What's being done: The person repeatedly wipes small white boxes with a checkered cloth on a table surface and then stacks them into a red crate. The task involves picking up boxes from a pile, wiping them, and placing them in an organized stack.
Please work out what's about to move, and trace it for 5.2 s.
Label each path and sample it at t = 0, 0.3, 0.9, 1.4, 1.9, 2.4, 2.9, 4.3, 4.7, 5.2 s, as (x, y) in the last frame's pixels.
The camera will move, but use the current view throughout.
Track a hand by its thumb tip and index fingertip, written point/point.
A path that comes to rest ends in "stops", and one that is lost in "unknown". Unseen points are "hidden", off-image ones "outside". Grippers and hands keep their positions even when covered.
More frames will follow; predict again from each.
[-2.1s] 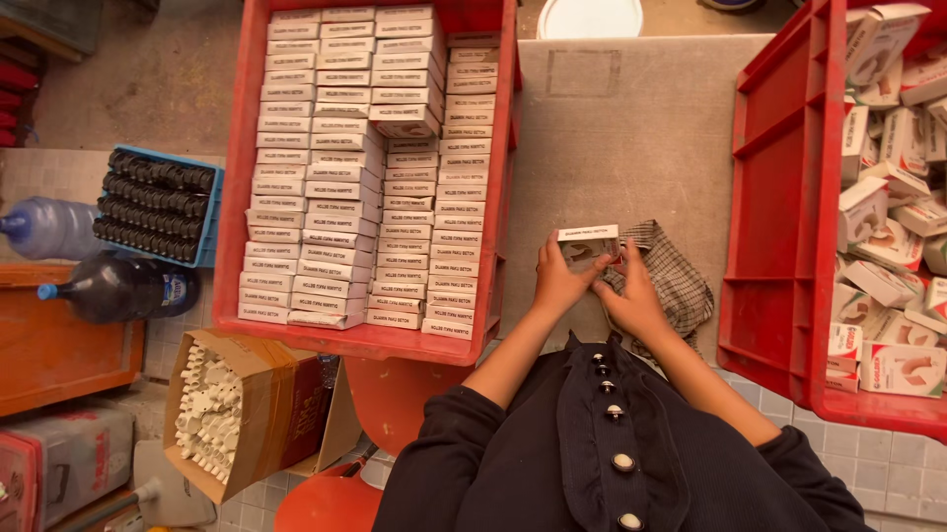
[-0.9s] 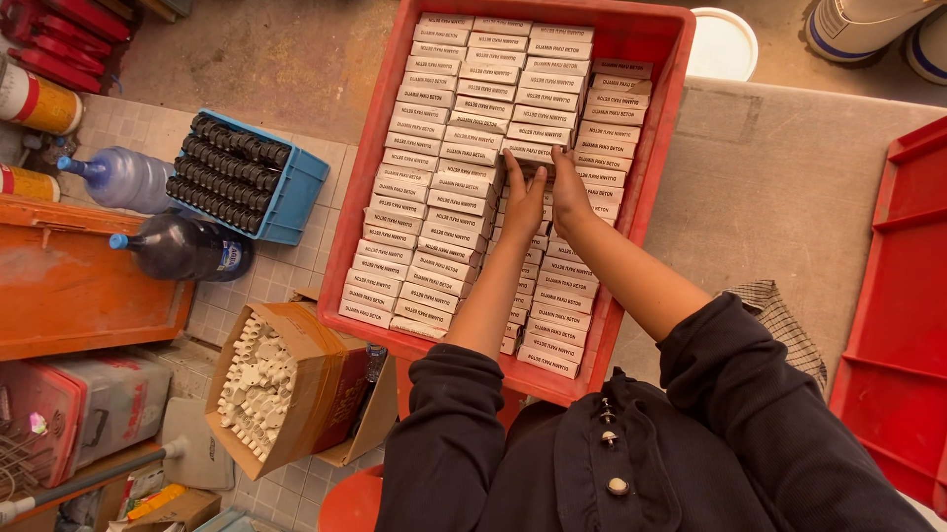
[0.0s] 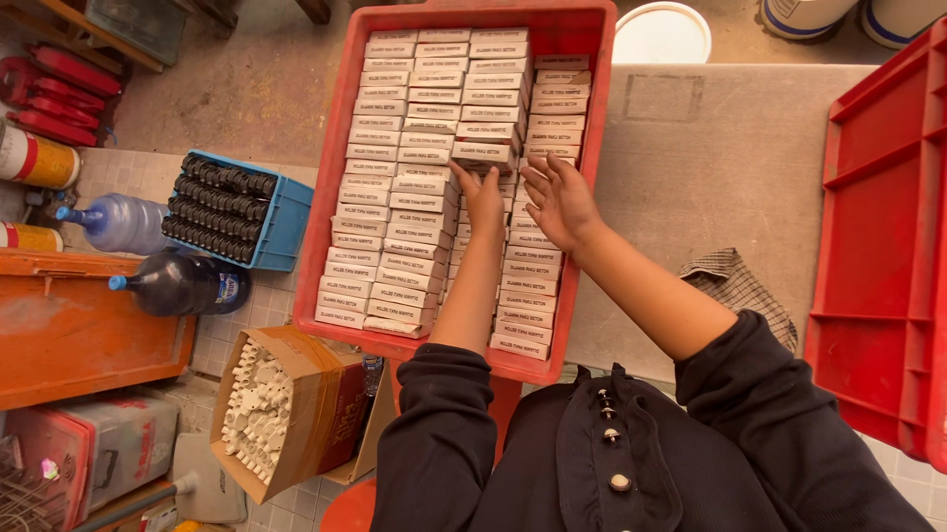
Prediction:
checkered cloth: (740, 293) (740, 293) (740, 293) (740, 293) (740, 293) (752, 314) (752, 314) (734, 321) stops
small white box: hidden hidden hidden outside outside (652, 280) (657, 296) (665, 300) stops
left hand: (493, 167)/(448, 164) (488, 175)/(446, 185) outside outside outside (653, 313)/(650, 247) (652, 331)/(637, 265) (647, 333)/(651, 280) (650, 337)/(653, 275) (655, 337)/(655, 275)
right hand: (553, 151)/(535, 153) (610, 176)/(577, 175) outside outside outside (710, 275)/(743, 262) (738, 301)/(726, 302) (656, 349)/(643, 315) (658, 346)/(649, 310) (670, 348)/(654, 314)

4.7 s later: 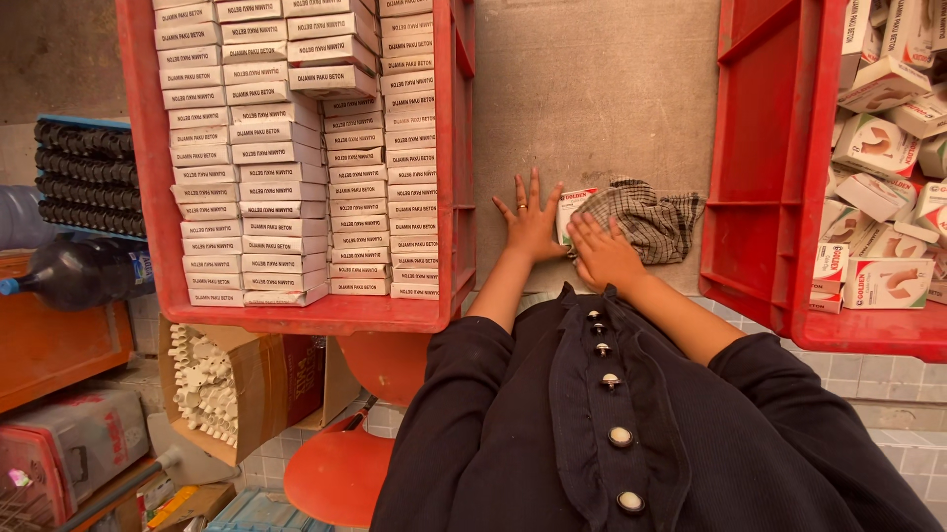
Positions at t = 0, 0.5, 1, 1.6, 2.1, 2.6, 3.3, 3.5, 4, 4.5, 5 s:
small white box: (577, 213) (577, 211) (580, 218) (586, 212) (587, 230) (569, 217) (560, 231) (569, 220) stops
left hand: (566, 251)/(562, 186) (571, 250)/(564, 186) (577, 257)/(578, 186) (589, 252)/(601, 186) (585, 261)/(599, 189) (559, 257)/(553, 192) (564, 258)/(549, 198) (565, 260)/(549, 198) (565, 258)/(550, 197) (573, 260)/(562, 192) (579, 255)/(573, 184)
right hand: (575, 258)/(563, 224) (587, 258)/(567, 227) (610, 232)/(597, 214) (586, 240)/(580, 205) (604, 218)/(597, 202) (557, 274)/(554, 244) (559, 235)/(552, 207) (566, 258)/(568, 228) (561, 261)/(564, 229) (601, 243)/(588, 220) (573, 234)/(561, 209)

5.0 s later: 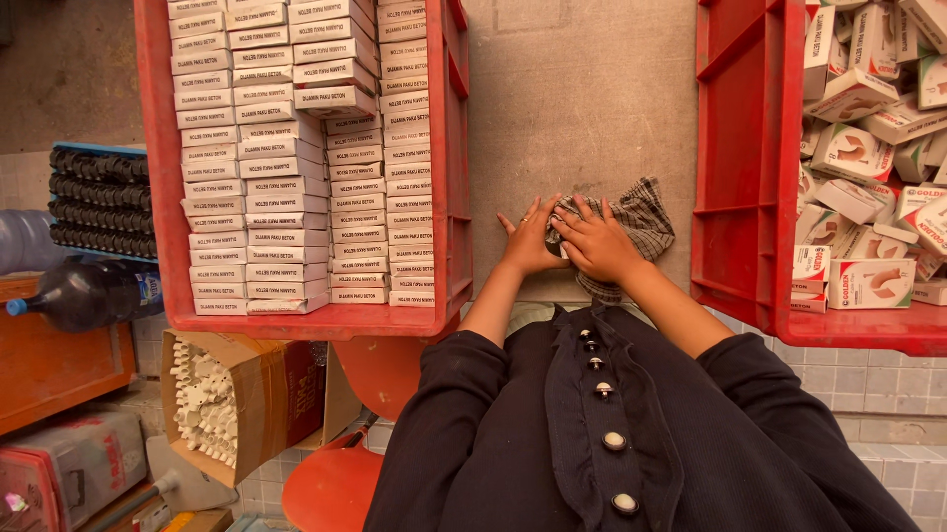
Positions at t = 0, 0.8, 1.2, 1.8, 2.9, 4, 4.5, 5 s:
small white box: (559, 232) (566, 226) (570, 220) (558, 247) (532, 216) (339, 111) stops
left hand: (569, 264)/(561, 197) (569, 263)/(566, 203) (571, 262)/(566, 194) (563, 268)/(553, 205) (570, 248)/(486, 200) (343, 122)/(329, 127) (337, 123)/(336, 143) (646, 115)/(608, 75)
right hand: (562, 244)/(549, 220) (573, 269)/(558, 247) (575, 265)/(558, 245) (563, 256)/(549, 233) (572, 233)/(551, 227) (356, 122)/(360, 102) (359, 121)/(392, 110) (680, 121)/(668, 91)

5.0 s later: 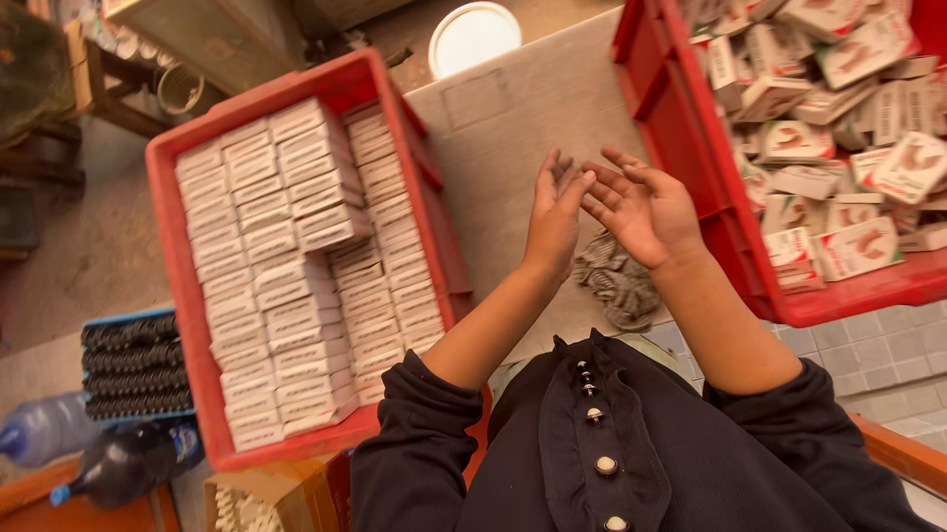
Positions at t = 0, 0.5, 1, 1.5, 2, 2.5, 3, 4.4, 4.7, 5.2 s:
checkered cloth: (618, 278) (618, 278) (618, 278) (618, 278) (644, 252) (612, 264) (629, 263) (628, 274) (611, 267) (610, 268)
small white box: (806, 180) (806, 180) (801, 183) (809, 162) (549, 275) (560, 266) (540, 265) (561, 273) (557, 280) (558, 281)
left hand: (591, 176)/(551, 152) (895, 113)/(817, 136) (846, 212)/(785, 175) (776, 220)/(815, 110) (564, 308)/(525, 260) (558, 301)/(544, 252) (549, 297)/(515, 253) (564, 306)/(544, 251) stops
right hand: (624, 171)/(606, 150) (859, 137)/(852, 154) (773, 169)/(781, 180) (821, 134)/(810, 100) (587, 292)/(577, 253) (573, 308)/(566, 278) (657, 252)/(658, 242) (576, 288)/(556, 273) (558, 277)/(543, 261) (558, 276)/(542, 261)

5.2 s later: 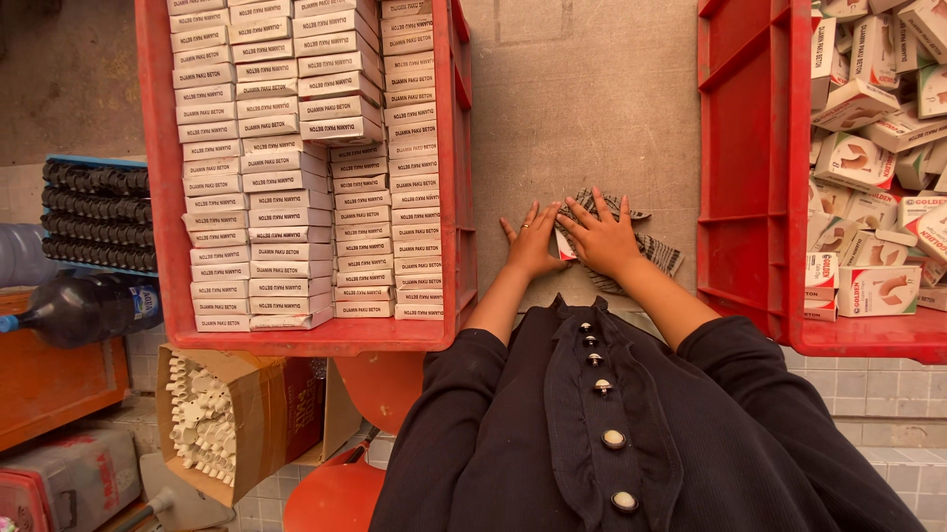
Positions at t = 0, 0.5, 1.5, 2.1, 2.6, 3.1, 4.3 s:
checkered cloth: (624, 241) (627, 244) (640, 265) (635, 270) (647, 278) (635, 265) (628, 237)
small white box: (567, 239) (568, 237) (588, 228) (585, 221) (589, 221) (587, 221) (560, 230)
left hand: (565, 267)/(560, 203) (568, 265)/(559, 202) (590, 262)/(589, 194) (587, 255)/(588, 191) (587, 257)/(595, 190) (588, 259)/(591, 188) (559, 260)/(554, 187)
right hand: (568, 234)/(557, 215) (570, 230)/(559, 212) (596, 222)/(585, 200) (592, 234)/(574, 223) (622, 260)/(601, 250) (620, 225)/(607, 202) (562, 233)/(556, 208)

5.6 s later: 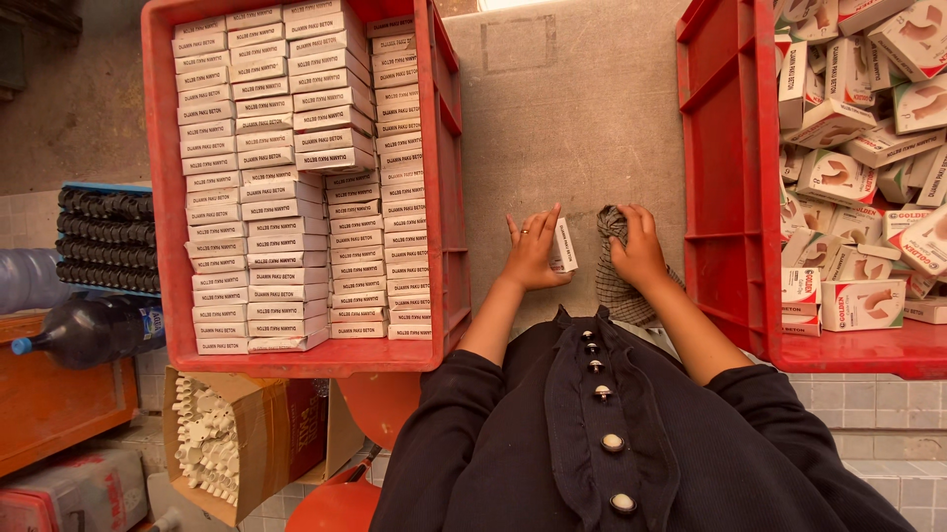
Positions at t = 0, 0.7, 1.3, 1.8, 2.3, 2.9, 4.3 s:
checkered cloth: (624, 269) (609, 254) (609, 257) (624, 259) (629, 263) (616, 247) (578, 247)
small white box: (564, 245) (550, 246) (546, 241) (556, 242) (558, 243) (551, 252) (336, 170)
left hand: (568, 279)/(559, 204) (561, 278)/(550, 214) (556, 275)/(543, 213) (552, 279)/(544, 212) (561, 277)/(540, 213) (559, 277)/(540, 215) (330, 184)/(312, 182)
right hand: (613, 238)/(619, 203) (558, 266)/(543, 237) (558, 266)/(540, 245) (564, 268)/(548, 246) (557, 276)/(549, 246) (552, 256)/(539, 233) (349, 159)/(368, 159)

